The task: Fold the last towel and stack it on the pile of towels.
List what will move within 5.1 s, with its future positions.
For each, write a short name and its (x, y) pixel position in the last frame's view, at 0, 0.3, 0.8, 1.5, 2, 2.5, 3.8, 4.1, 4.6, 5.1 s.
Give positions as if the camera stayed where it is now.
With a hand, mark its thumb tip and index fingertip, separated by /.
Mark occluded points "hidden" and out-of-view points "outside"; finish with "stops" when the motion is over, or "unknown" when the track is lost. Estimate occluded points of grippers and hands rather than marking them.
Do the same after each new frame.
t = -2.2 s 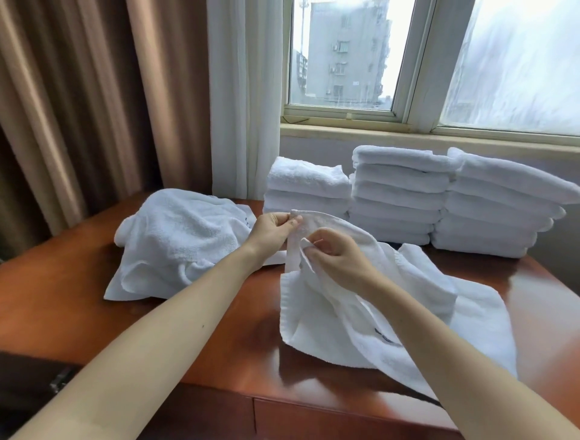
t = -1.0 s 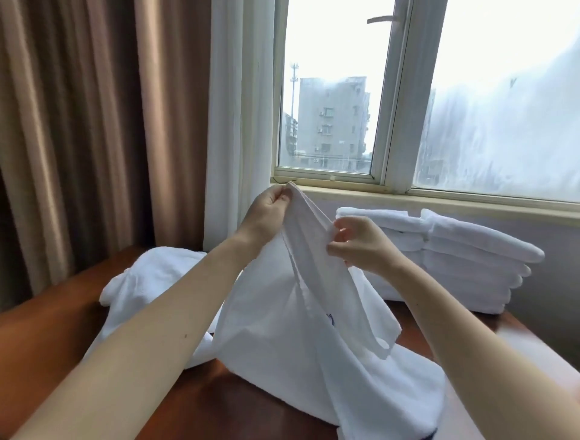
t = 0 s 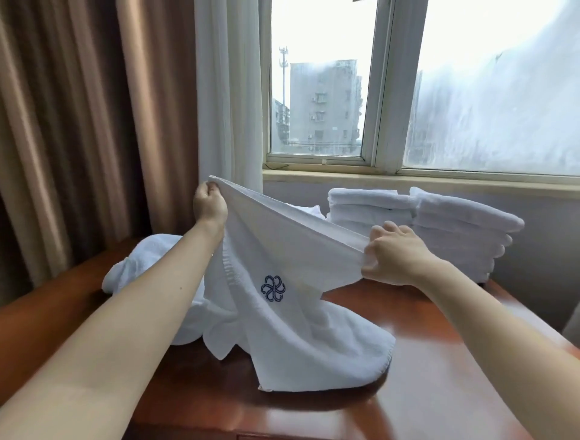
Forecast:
white towel with flower logo: (285, 290) (304, 281) (312, 276) (339, 214) (350, 242) (362, 229) (341, 345) (339, 350) (341, 338) (349, 342)
left hand: (210, 184)/(222, 190) (215, 174)/(227, 179) (230, 158)/(235, 159) (231, 131)/(241, 127) (239, 135)/(249, 139) (259, 136)/(271, 134) (251, 275)/(254, 284) (256, 287)/(255, 298) (271, 267)/(269, 275) (277, 277)/(272, 276)
right hand: (363, 266)/(368, 265) (407, 198)/(406, 206) (430, 187)/(425, 182) (470, 126)/(466, 130) (478, 141)/(474, 140) (479, 138)/(483, 134) (422, 292)/(421, 304) (420, 304)/(422, 321) (425, 295)/(426, 308) (426, 299)/(431, 309)

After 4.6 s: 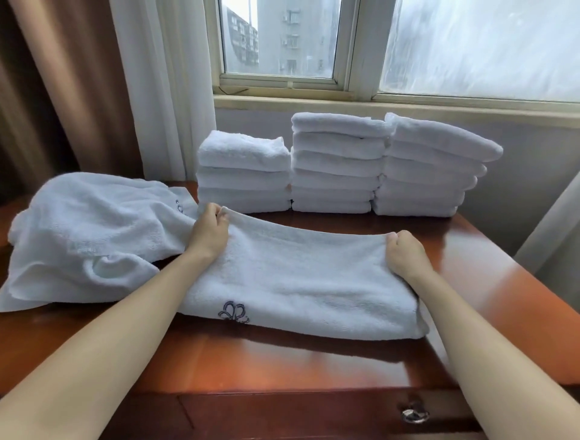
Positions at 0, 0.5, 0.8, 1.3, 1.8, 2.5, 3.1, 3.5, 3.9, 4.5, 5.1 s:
white towel with flower logo: (304, 281) (313, 284) (317, 285) (322, 296) (304, 293) (310, 287) (312, 278) (305, 276) (306, 281) (303, 280) (292, 283)
left hand: (223, 209)/(221, 218) (232, 220)/(227, 219) (257, 229)/(261, 225) (316, 248)/(303, 249) (321, 268)/(330, 255) (302, 246)/(297, 225) (280, 233)/(282, 237) (283, 304)/(285, 291) (272, 333)/(252, 297) (258, 322)/(254, 320) (229, 334)/(228, 327)
right hand: (393, 232)/(393, 246) (394, 236)/(398, 246) (399, 241)/(402, 242) (389, 258)/(378, 270) (364, 317)/(358, 331) (330, 247)/(329, 227) (336, 241)/(334, 230) (319, 291)/(314, 284) (327, 337)/(316, 318) (331, 322)/(324, 310) (339, 328)/(324, 315)

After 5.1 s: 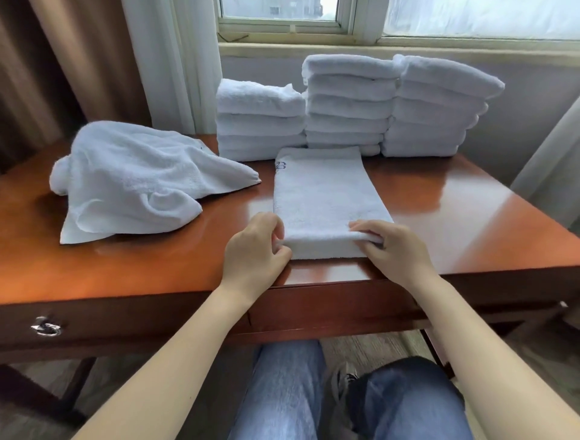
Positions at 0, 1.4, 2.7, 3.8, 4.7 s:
white towel with flower logo: (326, 204) (340, 224) (325, 190) (316, 200) (317, 198)
left hand: (277, 247)/(277, 239) (272, 275)/(297, 250) (275, 143)/(267, 155) (281, 164)/(262, 174) (281, 204)/(287, 195)
right hand: (365, 240)/(352, 231) (375, 288)/(355, 254) (376, 145)/(377, 156) (350, 163)/(359, 174) (359, 198)/(347, 197)

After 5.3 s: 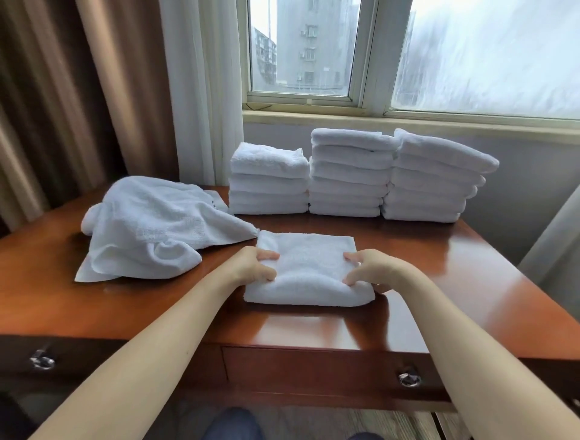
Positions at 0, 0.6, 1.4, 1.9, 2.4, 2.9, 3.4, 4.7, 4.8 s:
white towel with flower logo: (308, 269) (301, 290) (261, 174) (258, 117) (273, 144) (272, 149) (277, 147) stops
white towel with flower logo: (154, 227) (154, 227) (154, 227) (154, 227) (154, 227) (154, 227) (154, 227) (113, 200) (114, 201)
left hand: (270, 278)/(280, 256) (259, 298)/(271, 270) (219, 176)/(224, 145) (228, 120)/(229, 99) (248, 139)/(249, 128) (249, 142)/(244, 136) (204, 188)/(201, 166) (113, 230)/(127, 205) (113, 222)/(127, 204)
right hand: (347, 283)/(342, 254) (344, 302)/(331, 268) (300, 180)/(295, 151) (294, 116)/(287, 97) (299, 136)/(295, 137) (301, 139)/(295, 142) (243, 177)/(233, 168) (158, 220)/(146, 211) (158, 217)/(151, 216)

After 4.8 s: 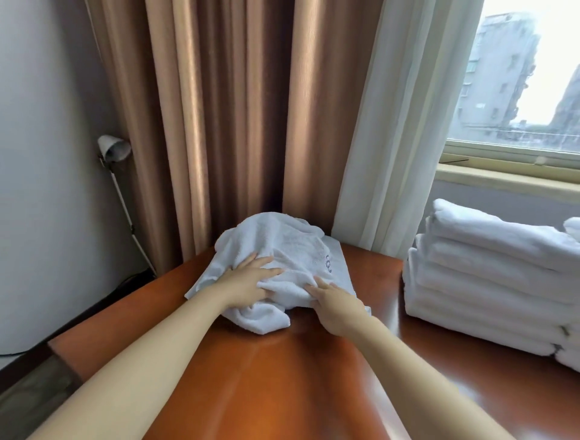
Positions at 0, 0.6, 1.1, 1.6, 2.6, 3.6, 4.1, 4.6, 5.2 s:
white towel with flower logo: (276, 269) (311, 218) (470, 388) outside (438, 400) (440, 391) (445, 386) (474, 396) (521, 417)
left hand: (267, 288)/(284, 268) (289, 161)/(301, 156) (569, 207)/outside outside outside outside outside (517, 427)/(504, 415) outside
right hand: (315, 296)/(306, 290) (390, 154)/(369, 149) outside outside outside outside outside outside outside

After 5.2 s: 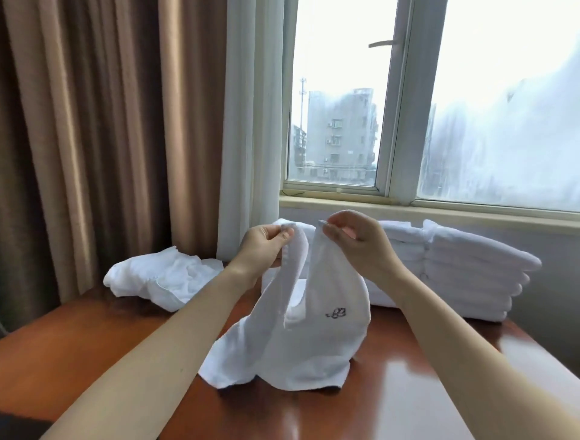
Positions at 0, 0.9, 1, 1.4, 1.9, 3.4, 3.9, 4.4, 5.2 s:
white towel with flower logo: (299, 318) (336, 302) (336, 305) (315, 311) (298, 322) (286, 311) (298, 310) (283, 304) (315, 248)
left hand: (291, 229)/(297, 233) (320, 200)/(330, 201) (317, 198)/(330, 199) (280, 193)/(291, 199) (251, 206)/(262, 208) (258, 228)/(262, 228) (242, 215)/(245, 220) (236, 186)/(238, 196) (226, 146)/(228, 159)
right hand: (324, 228)/(324, 230) (314, 191)/(325, 191) (312, 193)/(328, 199) (308, 217)/(334, 235) (308, 247)/(331, 255) (344, 244)/(350, 248) (393, 246)/(399, 251) (390, 263)/(388, 264) (413, 170)/(413, 160)

